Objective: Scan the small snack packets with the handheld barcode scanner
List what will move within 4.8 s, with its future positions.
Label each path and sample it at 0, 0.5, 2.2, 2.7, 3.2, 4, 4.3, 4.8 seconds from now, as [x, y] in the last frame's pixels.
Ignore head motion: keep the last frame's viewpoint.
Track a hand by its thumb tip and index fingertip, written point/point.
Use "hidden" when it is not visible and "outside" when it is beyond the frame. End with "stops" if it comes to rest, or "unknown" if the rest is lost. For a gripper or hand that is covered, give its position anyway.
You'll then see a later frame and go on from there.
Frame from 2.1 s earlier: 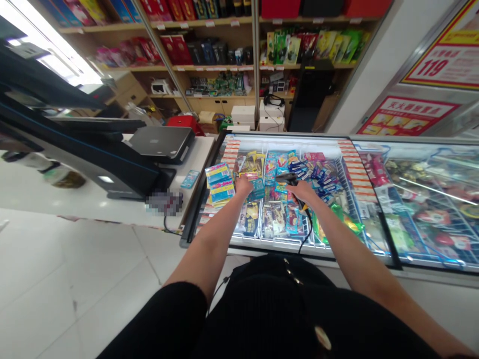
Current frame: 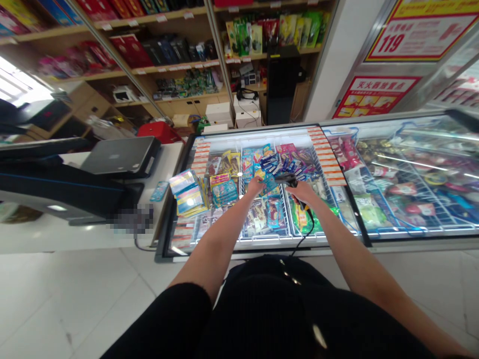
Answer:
black handheld barcode scanner: [289, 181] [269, 176] [307, 176] [300, 175] [282, 177] [266, 177] [261, 175] [260, 175]
teal snack packet: [269, 183] [242, 182] [223, 191] [223, 191] [223, 191] hidden hidden hidden
teal snack packet: hidden hidden [281, 176] [277, 178] [263, 177] [252, 185] [236, 174] [220, 178]
left hand: [264, 186]/[263, 183] [238, 183]/[235, 180] [278, 182]/[268, 172] [273, 177]/[270, 177] [260, 178]/[258, 177] [250, 177]/[248, 177] [235, 175]/[234, 173] unknown
right hand: [287, 190]/[291, 194] [265, 185]/[269, 188] [301, 181]/[305, 187] [293, 181]/[299, 187] [277, 184]/[283, 189] [261, 184]/[269, 191] [256, 182]/[262, 189] [256, 182]/[262, 188]

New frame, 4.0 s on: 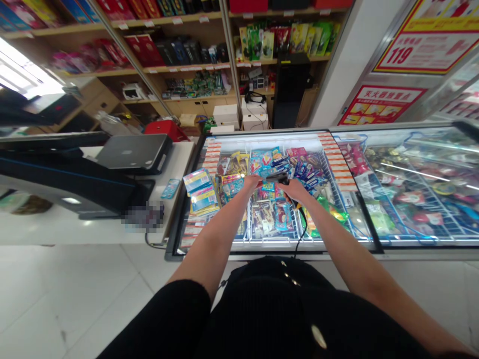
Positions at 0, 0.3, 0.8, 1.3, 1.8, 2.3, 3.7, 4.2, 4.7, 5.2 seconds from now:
black handheld barcode scanner: [281, 178] [276, 176] [274, 176] [292, 174] [310, 176] [309, 174] [276, 174] [282, 175] [311, 175] [315, 172]
teal snack packet: [266, 185] [250, 174] [234, 178] [234, 178] [234, 178] [234, 178] hidden hidden hidden hidden
teal snack packet: hidden hidden hidden hidden [294, 185] [290, 185] [240, 175] [238, 182] [231, 178] [231, 178]
bunch of dark blue snack sticks: [283, 167] [283, 167] [283, 167] [283, 167] [283, 167] [283, 167] [283, 167] [283, 167] [283, 169] [286, 181]
left hand: [262, 179]/[260, 178] [247, 175]/[246, 174] unknown
right hand: [275, 185]/[283, 193] [270, 183]/[277, 190] [270, 183]/[276, 190] [288, 182]/[292, 188] [305, 183]/[309, 187] [305, 182]/[309, 187] [273, 181]/[278, 189] [278, 182]/[282, 188] [306, 181]/[311, 186] [309, 178]/[314, 183]

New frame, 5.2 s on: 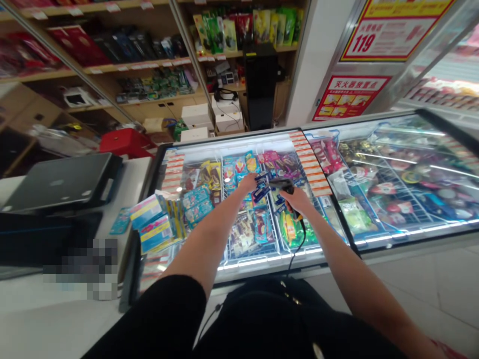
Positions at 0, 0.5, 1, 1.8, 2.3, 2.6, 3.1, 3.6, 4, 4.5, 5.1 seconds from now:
black handheld barcode scanner: [285, 185] [270, 187] [252, 191] [244, 192] [257, 188] [267, 184] [277, 182] [277, 183] [263, 185] [247, 190] [239, 192]
bunch of dark blue snack sticks: [261, 190] [264, 202] stops
dark blue snack stick: [261, 177] [242, 191] [226, 196] [217, 197] [223, 193] [225, 195] [228, 198] stops
dark blue snack stick: hidden hidden hidden hidden hidden hidden hidden [258, 186] [241, 187] [228, 191] [222, 195]
left hand: [256, 181]/[258, 176] [245, 190]/[246, 188] [229, 190]/[227, 193] [222, 191]/[221, 192] [229, 191]/[229, 191] unknown
right hand: [280, 193]/[285, 199] [265, 195]/[270, 201] [249, 200]/[254, 206] [241, 201]/[247, 209] [253, 197]/[258, 203] [263, 193]/[268, 199] [273, 189]/[278, 194] [273, 189]/[278, 194] [258, 194]/[264, 198] [244, 199]/[249, 205] [236, 201]/[242, 209]

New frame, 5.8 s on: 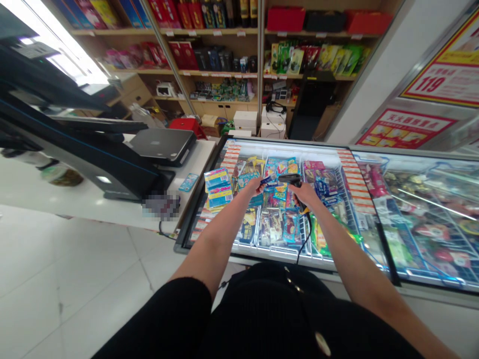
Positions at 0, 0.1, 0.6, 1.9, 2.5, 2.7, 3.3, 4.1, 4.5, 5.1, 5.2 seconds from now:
black handheld barcode scanner: [293, 179] [292, 179] [295, 178] [319, 181] [311, 181] [306, 180] [295, 181] [301, 182] [310, 182] [321, 182] [321, 183]
dark blue snack stick: hidden hidden hidden [297, 194] [281, 184] [278, 183] [273, 182] [276, 187] [270, 187] stops
right hand: [287, 187]/[292, 194] [287, 187]/[292, 194] [289, 187]/[295, 193] [313, 187]/[318, 192] [305, 188]/[309, 192] [300, 189]/[305, 193] [291, 191]/[296, 196] [296, 191]/[301, 195] [306, 191]/[310, 195] [315, 191]/[320, 194] [315, 191]/[319, 194]

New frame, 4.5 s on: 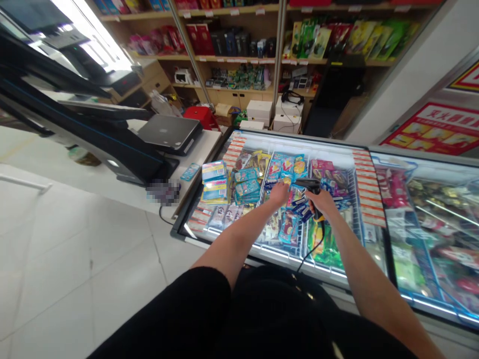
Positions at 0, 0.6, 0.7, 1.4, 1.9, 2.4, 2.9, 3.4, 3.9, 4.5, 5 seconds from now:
black handheld barcode scanner: [311, 184] [323, 186] [323, 186] [302, 183] [289, 184] [292, 184] [312, 185] [322, 186] [316, 185] [294, 183] [289, 184]
dark blue snack stick: hidden [302, 203] [302, 203] [279, 183] [272, 185] [273, 184] [277, 185] [274, 184] [274, 184] hidden hidden
dark blue snack stick: hidden hidden hidden hidden hidden hidden hidden [301, 208] [290, 194] [275, 182] [272, 182]
left hand: [288, 192]/[288, 190] [301, 201]/[300, 201] [300, 201]/[300, 199] [275, 184]/[274, 185] [265, 182]/[266, 182] [265, 182]/[266, 182] [272, 184]/[274, 183] [303, 219]/[298, 205] [290, 198]/[287, 197] [273, 181]/[270, 185] [269, 180]/[268, 185]
right hand: [304, 194]/[308, 199] [315, 195]/[319, 199] [315, 195]/[319, 199] [297, 193]/[302, 197] [284, 193]/[288, 199] [285, 193]/[290, 199] [305, 194]/[309, 200] [314, 195]/[318, 200] [309, 194]/[313, 198] [289, 192]/[293, 198] [285, 194]/[289, 198]

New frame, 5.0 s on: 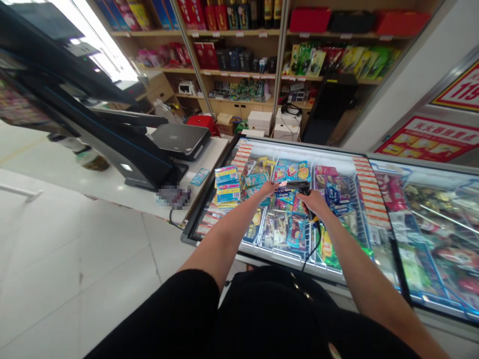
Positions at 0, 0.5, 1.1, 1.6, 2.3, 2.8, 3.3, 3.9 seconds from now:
black handheld barcode scanner: [301, 186] [306, 186] [330, 188] [340, 190] [319, 187] [306, 186] [305, 187] [324, 189]
dark blue snack stick: [321, 215] [321, 215] [321, 215] [322, 215] [297, 186] [285, 184] stops
left hand: [279, 184]/[278, 188] [280, 187]/[277, 188] [292, 191]/[291, 187] [318, 213]/[312, 209] [293, 191]/[291, 189] [280, 186]/[278, 184] stops
right hand: [296, 196]/[301, 200] [301, 195]/[306, 201] [322, 196]/[328, 200] [333, 198]/[337, 202] [314, 196]/[318, 200] [302, 195]/[306, 202] [300, 197]/[305, 203] [317, 197]/[322, 201]

